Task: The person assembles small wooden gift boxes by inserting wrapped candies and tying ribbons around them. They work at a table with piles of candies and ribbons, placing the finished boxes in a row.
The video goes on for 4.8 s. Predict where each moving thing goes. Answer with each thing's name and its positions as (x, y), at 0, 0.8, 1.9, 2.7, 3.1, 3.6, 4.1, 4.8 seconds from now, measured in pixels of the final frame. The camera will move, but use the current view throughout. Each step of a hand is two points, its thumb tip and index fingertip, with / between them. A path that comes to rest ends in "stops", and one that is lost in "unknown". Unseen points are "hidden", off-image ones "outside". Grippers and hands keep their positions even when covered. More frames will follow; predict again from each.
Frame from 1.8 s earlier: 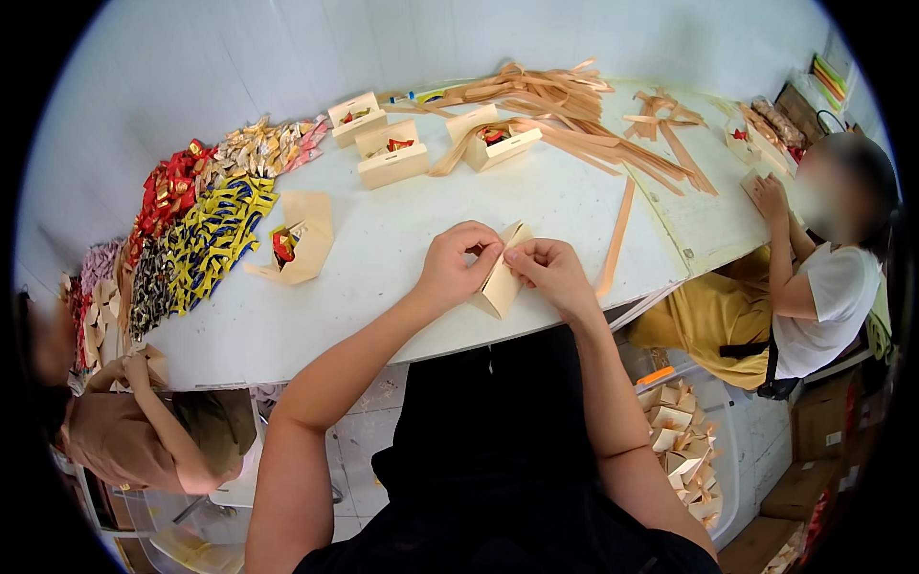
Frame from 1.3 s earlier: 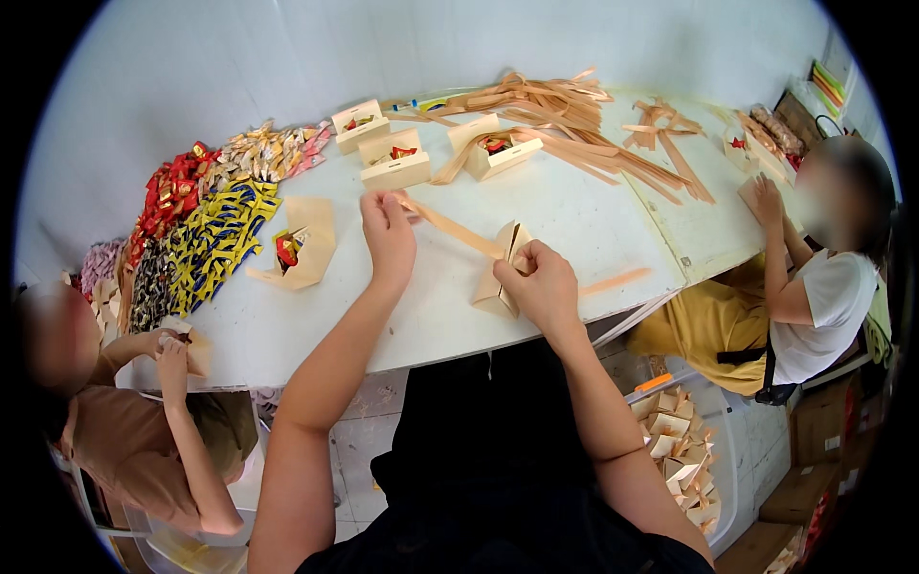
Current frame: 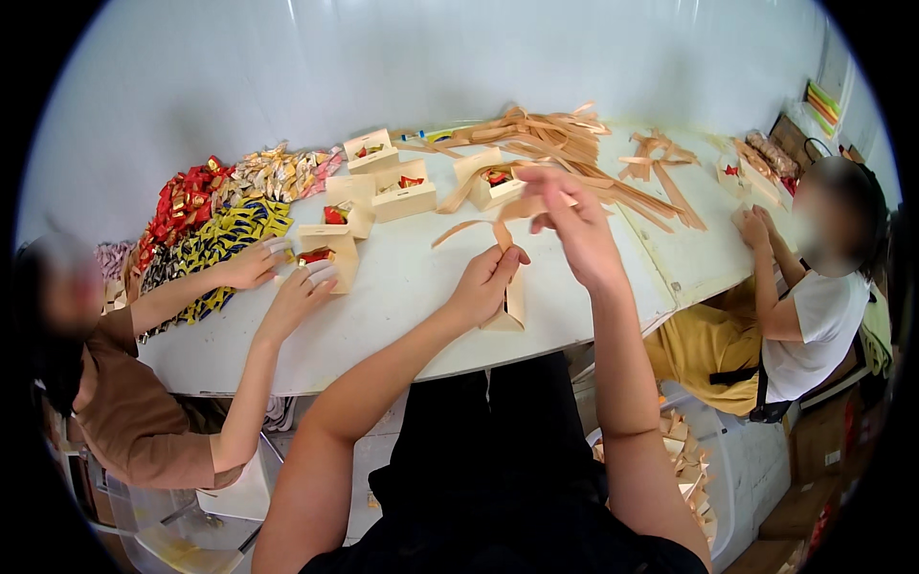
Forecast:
cream gift box: (505, 298) (507, 298) (514, 293) (507, 301) (506, 301) (508, 298) (507, 293) (525, 295)
peach satin ribbon: (500, 230) (527, 251) (503, 268) (490, 261) (511, 258) (516, 266) (507, 277) (532, 277)
left hand: (516, 254)/(523, 268) (505, 244)/(519, 262) (497, 254)/(514, 252) (482, 244)/(506, 262) (482, 244)/(502, 258) (476, 241)/(503, 257) (457, 247)/(454, 234) (521, 296)/(526, 278)
right hand: (548, 176)/(528, 188) (526, 257)/(528, 249) (515, 250)/(507, 259) (515, 256)/(511, 260) (546, 233)/(535, 239) (566, 235)/(566, 228) (542, 270)/(536, 274) (538, 279)/(544, 274)

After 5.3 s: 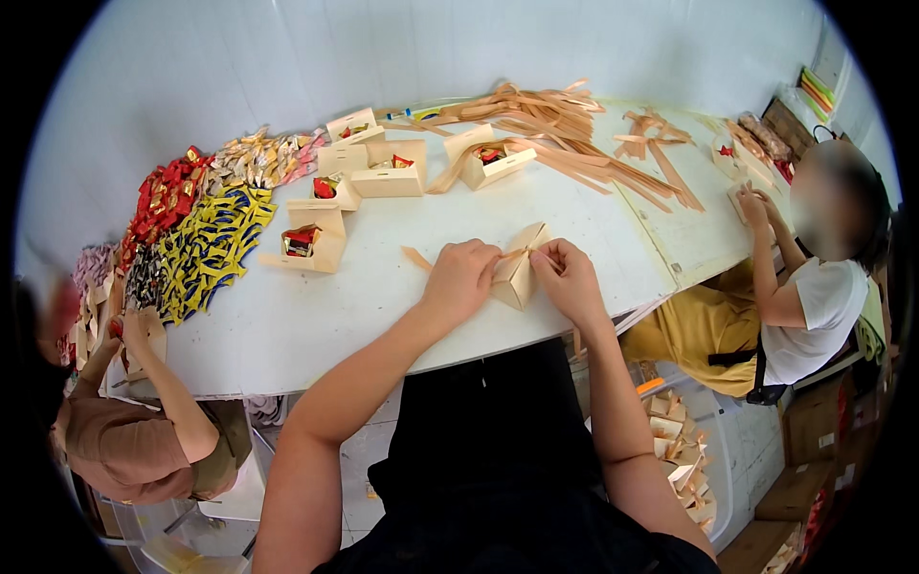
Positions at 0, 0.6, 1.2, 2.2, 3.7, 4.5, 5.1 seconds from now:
cream gift box: (520, 267) (513, 282) (509, 288) (518, 289) (502, 287) hidden hidden
peach satin ribbon: (517, 253) (522, 258) (531, 261) (530, 279) (514, 269) hidden hidden
left hand: (494, 262)/(495, 260) (513, 253)/(525, 252) (515, 268)/(510, 249) (520, 265)/(521, 243) (497, 241)/(499, 251) (509, 253)/(503, 257) (507, 259)/(499, 264)
right hand: (536, 256)/(539, 261) (525, 267)/(530, 271) (545, 240)/(554, 266) (524, 272)/(527, 281) (521, 258)/(519, 261) (754, 495)/(755, 474) (581, 346)/(586, 340)

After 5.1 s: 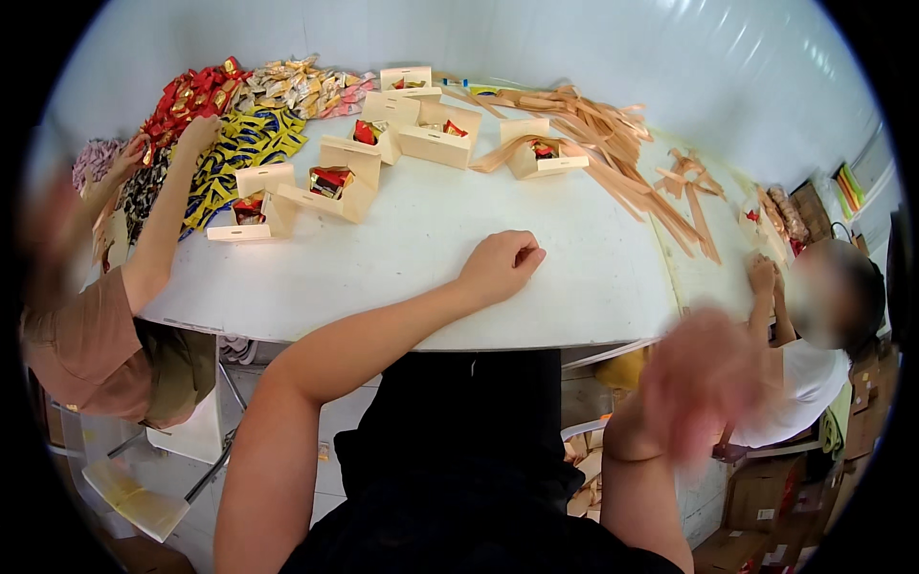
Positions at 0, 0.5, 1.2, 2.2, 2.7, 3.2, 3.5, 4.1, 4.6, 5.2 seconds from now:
cream gift box: (541, 151) (538, 148) (538, 249) (547, 260) (539, 272) (526, 277) (525, 284) (525, 278) (530, 272) (534, 259)
bunch of peach ribbons: (600, 164) (600, 164) (586, 204) (584, 208) (581, 197) stops
left hand: (534, 255)/(524, 257) (533, 240)/(526, 243) (501, 198)/(493, 161) (508, 186)/(519, 176) (516, 157)/(510, 149) (522, 225)/(513, 240) (531, 259)/(538, 251) (527, 268)/(542, 254) (530, 283)/(534, 252) (532, 273)/(532, 243)
right hand: (640, 364)/(652, 360) (566, 174)/(559, 163) (586, 282)/(574, 275) (588, 302)/(579, 294) (579, 321)/(569, 312) (554, 324)/(554, 316) (543, 303)/(544, 291) (539, 281)/(545, 268) (559, 245)/(568, 236) (637, 225)/(649, 223)

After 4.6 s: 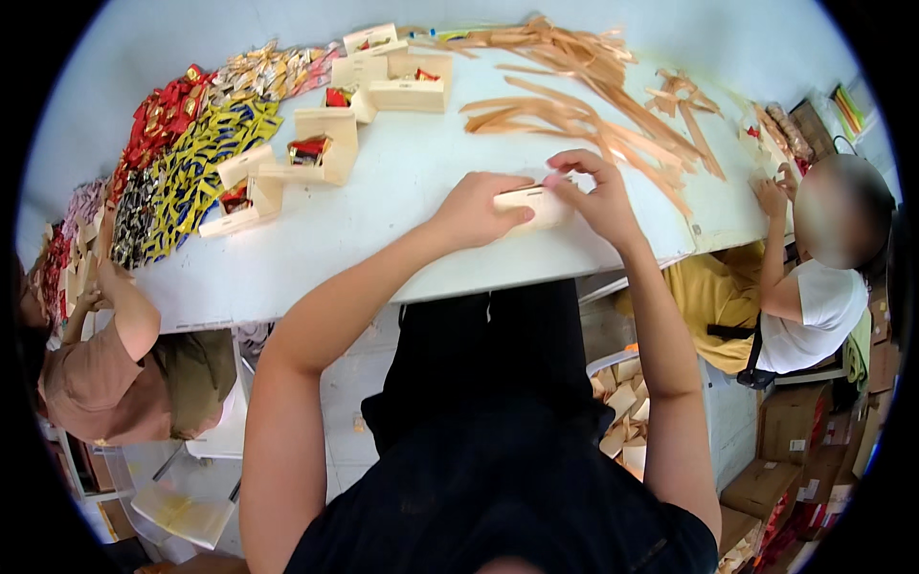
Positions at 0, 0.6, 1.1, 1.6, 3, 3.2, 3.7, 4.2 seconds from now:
peach satin ribbon: hidden hidden (537, 75) (599, 58) (627, 258) (624, 269) stops
left hand: (531, 216)/(530, 185) (531, 206)/(527, 176) (533, 209)/(534, 182) (542, 208)/(534, 180) (529, 206)/(526, 175) (531, 206)/(524, 175) (536, 208)/(527, 180) (524, 193)/(525, 196)
right hand: (555, 174)/(563, 164) (635, 146)/(648, 144) (526, 91)/(537, 87) (595, 49)/(590, 54) (551, 200)/(545, 206) (549, 192)/(542, 200) (541, 191)/(539, 203) (539, 197)/(540, 206)

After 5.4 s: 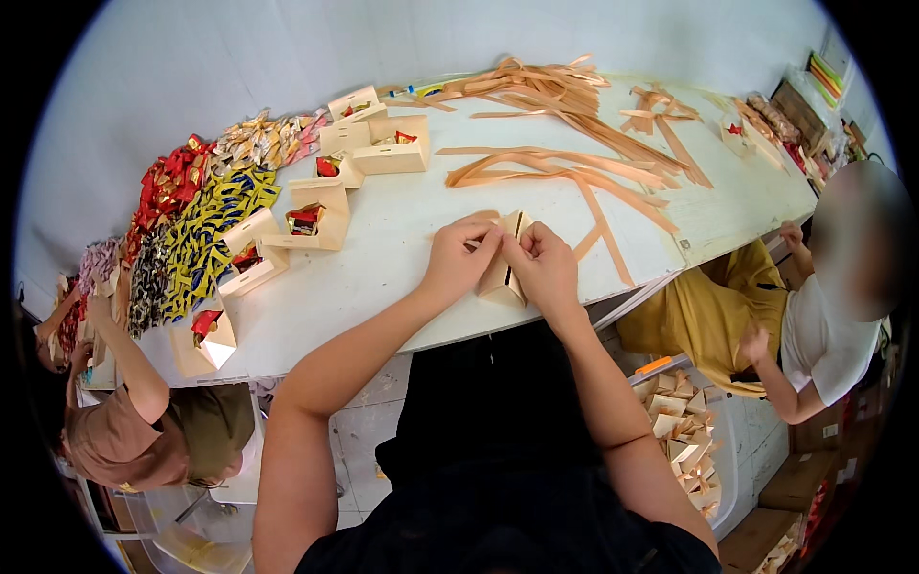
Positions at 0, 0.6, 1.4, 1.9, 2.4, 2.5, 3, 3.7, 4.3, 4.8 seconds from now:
cream gift box: (507, 261) (506, 261) (517, 269) (513, 269) (516, 259) (516, 261) (513, 238) (514, 244) (506, 241) (504, 236)
peach satin ribbon: (583, 247) (502, 203) (498, 209) (518, 241) (495, 227) (492, 224) (509, 217) (508, 223) (507, 227) (505, 233)
left hand: (496, 227)/(501, 243) (492, 200)/(497, 207) (512, 216)/(519, 240) (517, 223)/(524, 227) (508, 224)/(513, 220) (499, 219)/(510, 218) (458, 196)/(471, 217) (450, 196)/(465, 219) (422, 198)/(422, 233) (502, 233)/(496, 229)
right hand: (506, 239)/(528, 257) (499, 250)/(523, 260) (535, 212)/(531, 192) (521, 241)/(526, 236) (520, 219)/(518, 233) (518, 222)/(511, 231) (587, 222)/(576, 229) (567, 216)/(563, 245) (583, 226)/(607, 201) (517, 228)/(519, 219)

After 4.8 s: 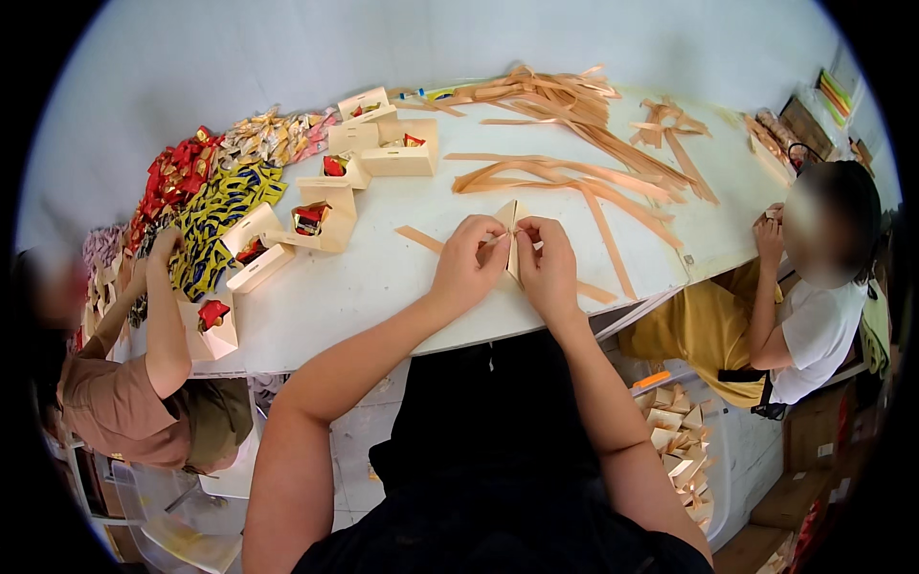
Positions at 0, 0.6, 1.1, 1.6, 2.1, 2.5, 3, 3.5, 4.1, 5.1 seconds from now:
cream gift box: (508, 244) (508, 246) (497, 263) (506, 263) (508, 266) (503, 274) (503, 267) (528, 270) hidden hidden
peach satin ribbon: (510, 241) (516, 231) (511, 236) (530, 234) (528, 237) (527, 240) (527, 243) (543, 257) hidden hidden
cream gift box: (319, 217) (319, 217) (319, 217) (319, 217) (319, 217) (319, 217) (319, 217) (319, 217) (319, 217) (455, 253)
left hand: (507, 241)/(500, 237) (497, 244)/(495, 249) (512, 228)/(518, 222) (521, 240)/(502, 226) (514, 231)/(512, 224) (516, 235)/(515, 227) (517, 240)/(521, 242) (522, 243)/(521, 244) (330, 253)/(337, 284) (430, 237)/(440, 222)
right hand: (522, 236)/(524, 227) (528, 230)/(532, 232) (513, 242)/(520, 243) (533, 206)/(544, 231) (530, 250)/(529, 249) (522, 246)/(520, 240) (519, 238)/(522, 235) (581, 263)/(582, 272) (691, 359)/(692, 361) (493, 285)/(485, 270)

